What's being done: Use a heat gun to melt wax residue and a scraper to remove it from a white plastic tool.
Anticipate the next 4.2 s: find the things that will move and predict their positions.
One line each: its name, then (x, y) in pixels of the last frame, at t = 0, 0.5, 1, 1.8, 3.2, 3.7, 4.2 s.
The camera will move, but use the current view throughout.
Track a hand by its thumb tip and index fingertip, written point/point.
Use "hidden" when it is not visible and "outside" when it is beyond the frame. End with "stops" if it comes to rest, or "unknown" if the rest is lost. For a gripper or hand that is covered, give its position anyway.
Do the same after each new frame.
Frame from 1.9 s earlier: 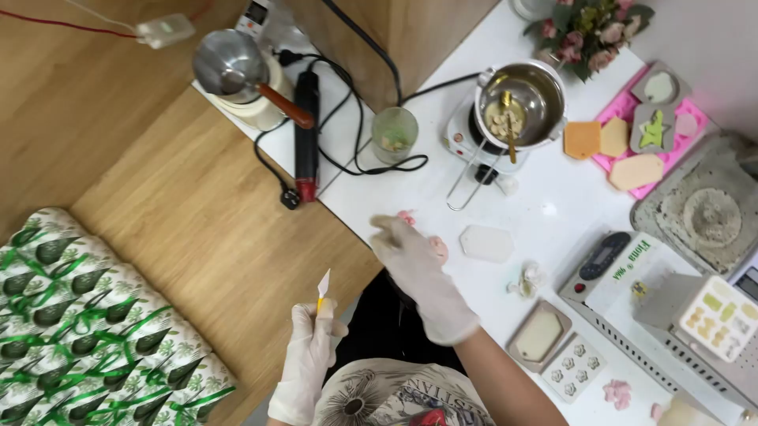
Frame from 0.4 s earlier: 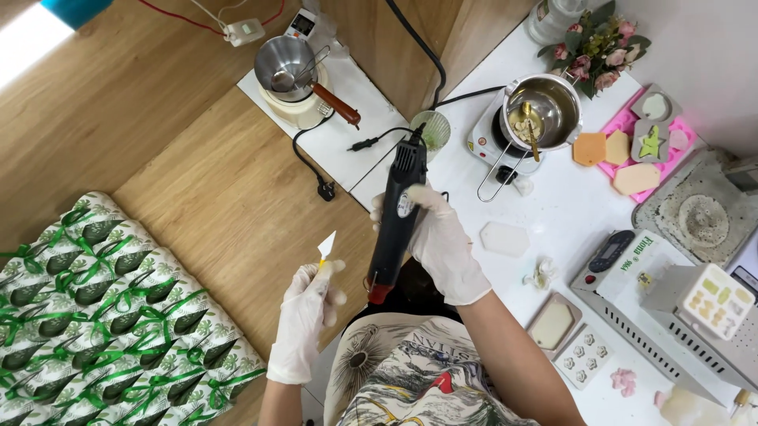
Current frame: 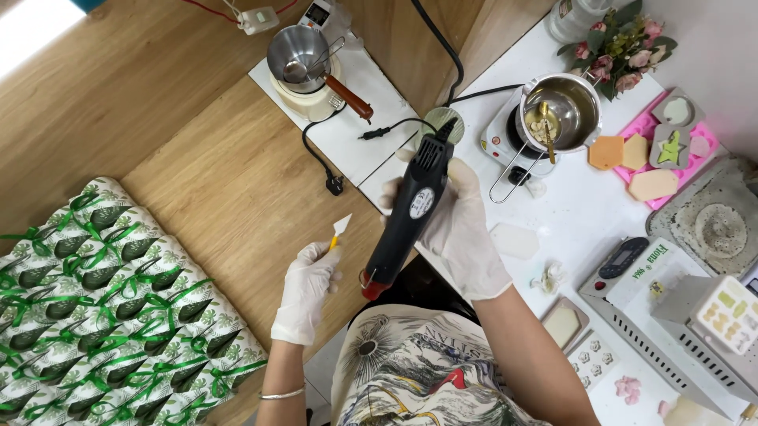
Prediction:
black heat gun with red nozzle: (410, 213) (420, 149) (448, 158) (446, 248) (367, 189) (398, 171) (398, 171)
yellow-handled scraper with white blade: (334, 240) (340, 249) (326, 267) (364, 177) (252, 250) (332, 201) outside
left hand: (339, 248)/(339, 248) (343, 258)/(343, 253) (330, 278)/(333, 276) (377, 173)/(387, 190) (283, 243)/(294, 230) (346, 194)/(354, 189) outside
right hand: (454, 150)/(405, 150) (482, 109)/(425, 94) (523, 104)/(463, 79) (511, 226)/(442, 204) (346, 243)/(318, 210) (371, 80)/(361, 94) outside

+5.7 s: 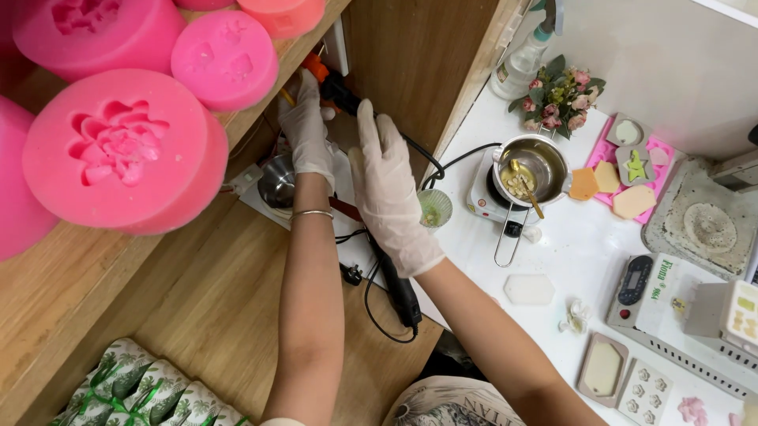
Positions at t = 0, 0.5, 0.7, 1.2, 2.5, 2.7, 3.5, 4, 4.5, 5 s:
black heat gun with red nozzle: (396, 279) (396, 279) (396, 279) (396, 279) (478, 329) (506, 346) (457, 291) (575, 227) (668, 339) (574, 325)
yellow-handled scraper with white blade: (287, 96) hidden hidden hidden (440, 329) (454, 339) (428, 331) (373, 339) (466, 334) (400, 358)
left hand: (307, 68)/(301, 77) (299, 91)/(300, 100) (292, 89)/(293, 91) (292, 84)/(296, 87) (467, 345)/(448, 289) (505, 374)/(484, 304) (473, 319)/(427, 285) (382, 359)/(386, 343) (468, 342)/(485, 334) (405, 371)/(416, 368)
right hand: (355, 155)/(367, 104) (466, 103)/(518, 55) (437, 81)/outside (432, 87)/(540, 0) (483, 341)/(479, 288) (526, 361)/(508, 308) (463, 260)/(442, 229) (669, 189)/(667, 145) outside/(722, 287) (664, 312)/(613, 243)

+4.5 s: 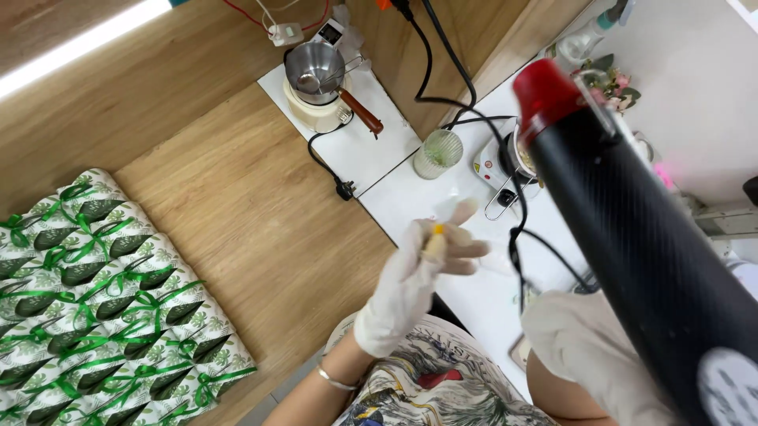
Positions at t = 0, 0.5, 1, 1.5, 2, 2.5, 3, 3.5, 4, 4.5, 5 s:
black heat gun with red nozzle: (646, 248) (552, 221) (540, 228) (544, 223) (554, 221) (562, 207) (562, 203) (548, 202) (544, 199) (571, 208) (571, 208)
yellow-handled scraper with white blade: (439, 228) (368, 230) (378, 233) (377, 235) (377, 236) (375, 242) (378, 242) (379, 245) (381, 245) (393, 247) (392, 248)
left hand: (438, 234)/(457, 238) (367, 239)/(377, 247) (379, 249)/(388, 241) (379, 248)/(386, 243) (381, 247)/(388, 257) (378, 254)/(372, 241) (376, 254)/(369, 241) (378, 256)/(370, 242) (380, 254)/(372, 242) (390, 257)/(383, 244) (391, 258)/(384, 245)
right hand: (751, 363)/(725, 243) (655, 232)/(640, 174) (647, 246)/(630, 167) (612, 228)/(587, 180) (632, 243)/(633, 178) (672, 213)/(670, 150) (634, 207)/(640, 144) (601, 204)/(611, 142) (610, 204)/(609, 121) (628, 218)/(638, 152) (654, 220)/(643, 115)

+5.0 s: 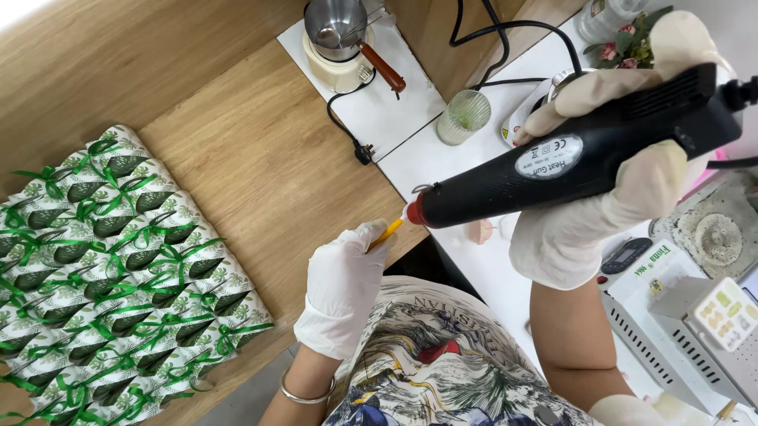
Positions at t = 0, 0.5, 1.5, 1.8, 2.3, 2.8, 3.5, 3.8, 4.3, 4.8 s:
black heat gun with red nozzle: (563, 163) (577, 159) (565, 178) (555, 184) (575, 175) (591, 172) (597, 168) (593, 166) (593, 157) (596, 154)
left hand: (390, 239)/(383, 226) (389, 237)/(383, 223) (392, 238)/(391, 233) (394, 242)/(392, 237) (393, 231)/(381, 221) (393, 234)/(380, 224) (394, 240)/(395, 246) (398, 234)/(400, 257) (394, 235)/(398, 246) (393, 234)/(397, 245)
right hand: (654, 169)/(643, 63) (650, 174)/(656, 95) (632, 198)/(644, 114) (618, 194)/(639, 122) (669, 179)/(684, 114) (686, 171)/(682, 112) (703, 150)/(673, 100) (712, 149)/(687, 97) (709, 136)/(673, 83) (693, 156)/(668, 95)

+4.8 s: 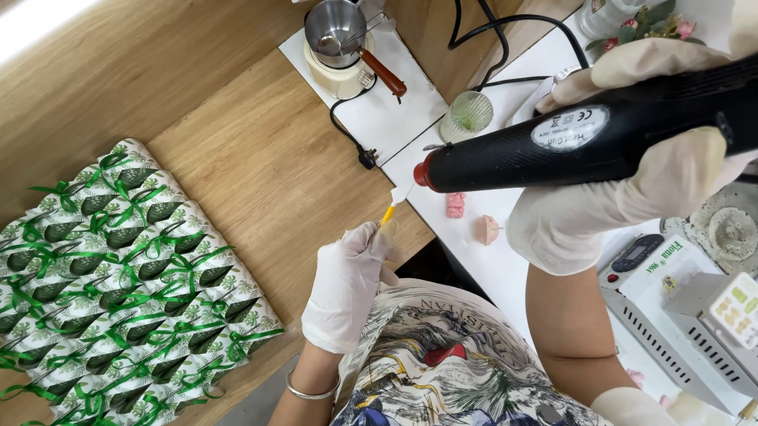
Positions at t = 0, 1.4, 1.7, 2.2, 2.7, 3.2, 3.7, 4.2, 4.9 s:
black heat gun with red nozzle: (586, 137) (567, 138) (555, 133) (352, 215) (334, 171) (345, 185) stops
yellow-handled scraper with white blade: (388, 214) (387, 231) (383, 233) (278, 237) (336, 206) (533, 265) (580, 253) (568, 240) (570, 237)
left hand: (391, 230)/(396, 242) (395, 243)/(381, 236) (386, 251)/(375, 238) (286, 246)/(288, 247) (337, 206)/(344, 207) (514, 278)/(524, 270) (553, 247)/(557, 230) (544, 241)/(555, 213) (543, 243)/(553, 212)
right hand: (682, 133)/(655, 71) (657, 115)/(628, 80) (639, 101)/(621, 68) (362, 157)/(379, 158) (347, 166)/(385, 161) (515, 265)/(505, 262) (576, 253)/(574, 263) (568, 243)/(570, 244) (568, 240)/(571, 241)

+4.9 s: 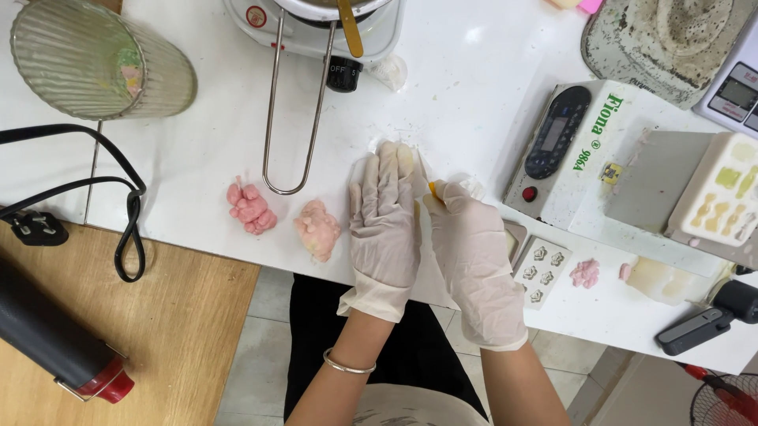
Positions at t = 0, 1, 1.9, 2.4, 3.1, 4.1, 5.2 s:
yellow-handled scraper with white blade: (432, 187) (428, 186) (425, 193) (425, 196) (427, 211) (426, 185) (425, 195)
left hand: (401, 211)/(395, 158) (402, 210)/(395, 156) (397, 201)/(389, 153) (393, 202)/(389, 151) (395, 198)/(387, 150) (395, 201)/(391, 149) (402, 196)/(388, 149)
right hand: (431, 199)/(437, 189) (430, 198)/(431, 196) (423, 206)/(426, 203) (420, 208)/(427, 208) (426, 220)/(432, 215) (420, 193)/(429, 189) (419, 204)/(428, 203)

